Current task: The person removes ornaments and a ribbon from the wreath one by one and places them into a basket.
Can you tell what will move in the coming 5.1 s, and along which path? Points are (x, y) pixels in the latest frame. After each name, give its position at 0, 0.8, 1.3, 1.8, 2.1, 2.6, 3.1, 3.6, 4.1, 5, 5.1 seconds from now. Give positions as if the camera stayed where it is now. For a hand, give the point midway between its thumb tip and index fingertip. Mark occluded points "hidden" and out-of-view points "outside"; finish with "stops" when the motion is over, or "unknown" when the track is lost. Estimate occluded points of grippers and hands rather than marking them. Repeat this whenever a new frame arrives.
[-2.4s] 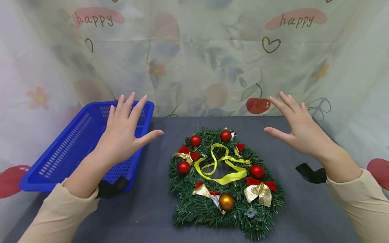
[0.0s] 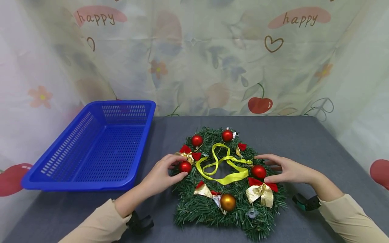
red ball ornament: (185, 167) (182, 166) (179, 165) (176, 159) (175, 158) (177, 152) (172, 140) (152, 123) (138, 118) (127, 114) (127, 114)
left hand: (188, 165) (184, 165) (182, 163) (178, 158) (178, 156) (179, 152) (174, 140) (155, 123) (140, 117) (130, 113) (130, 113)

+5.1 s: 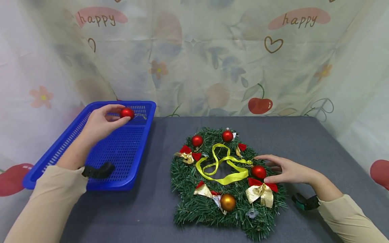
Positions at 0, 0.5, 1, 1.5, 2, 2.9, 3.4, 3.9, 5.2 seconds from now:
red ball ornament: (127, 114) (126, 117) (129, 126) (130, 136) (134, 141) (136, 147) stops
left hand: (130, 114) (130, 117) (132, 127) (133, 136) (137, 141) (138, 138) (141, 129) (152, 127) (197, 133)

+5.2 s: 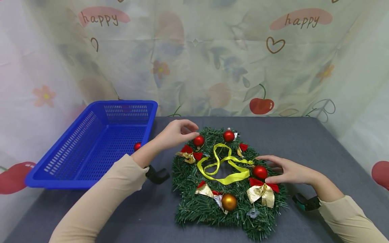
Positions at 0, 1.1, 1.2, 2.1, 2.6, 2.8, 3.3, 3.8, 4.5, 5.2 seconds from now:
red ball ornament: (199, 141) (199, 140) (199, 140) (195, 140) (189, 140) (188, 140) (183, 139) (178, 136) (172, 130) (160, 124)
left hand: (199, 132) (201, 138) (201, 138) (198, 137) (193, 138) (191, 138) (186, 137) (181, 135) (174, 129) (162, 122)

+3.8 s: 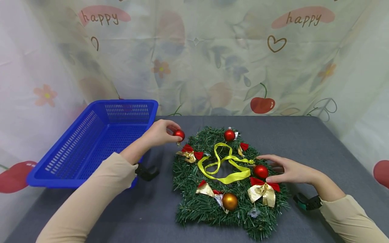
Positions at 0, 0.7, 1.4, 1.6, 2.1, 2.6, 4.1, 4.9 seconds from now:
red ball ornament: (179, 136) (172, 129) (161, 123) (158, 123) (148, 119) (138, 118) (130, 126) (131, 132)
left hand: (182, 134) (175, 128) (163, 122) (161, 121) (150, 117) (142, 116) (133, 124) (134, 130)

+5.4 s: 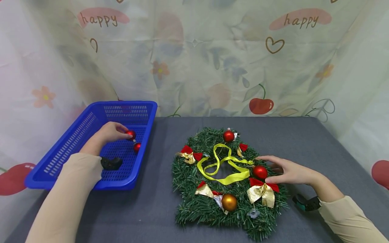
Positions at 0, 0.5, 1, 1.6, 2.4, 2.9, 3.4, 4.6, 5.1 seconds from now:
red ball ornament: (131, 135) (130, 138) (127, 146) stops
gold ball ornament: (229, 202) (229, 202) (229, 202) (229, 202) (229, 202) (229, 202) (228, 202) (224, 200) (219, 198)
left hand: (132, 134) (131, 136) (134, 130) (160, 126) (211, 178) (228, 195) (231, 198) (225, 197) (220, 196)

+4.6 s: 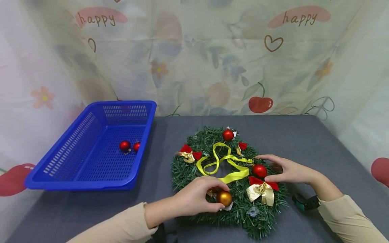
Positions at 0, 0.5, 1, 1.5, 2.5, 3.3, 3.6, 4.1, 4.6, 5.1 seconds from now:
gold ball ornament: (224, 198) (218, 197) (211, 192) (207, 187) (204, 174) (196, 165) (192, 160) (186, 155) (182, 151) (173, 143)
left hand: (225, 195) (219, 194) (212, 190) (209, 185) (205, 173) (198, 164) (195, 160) (189, 155) (185, 151) (175, 143)

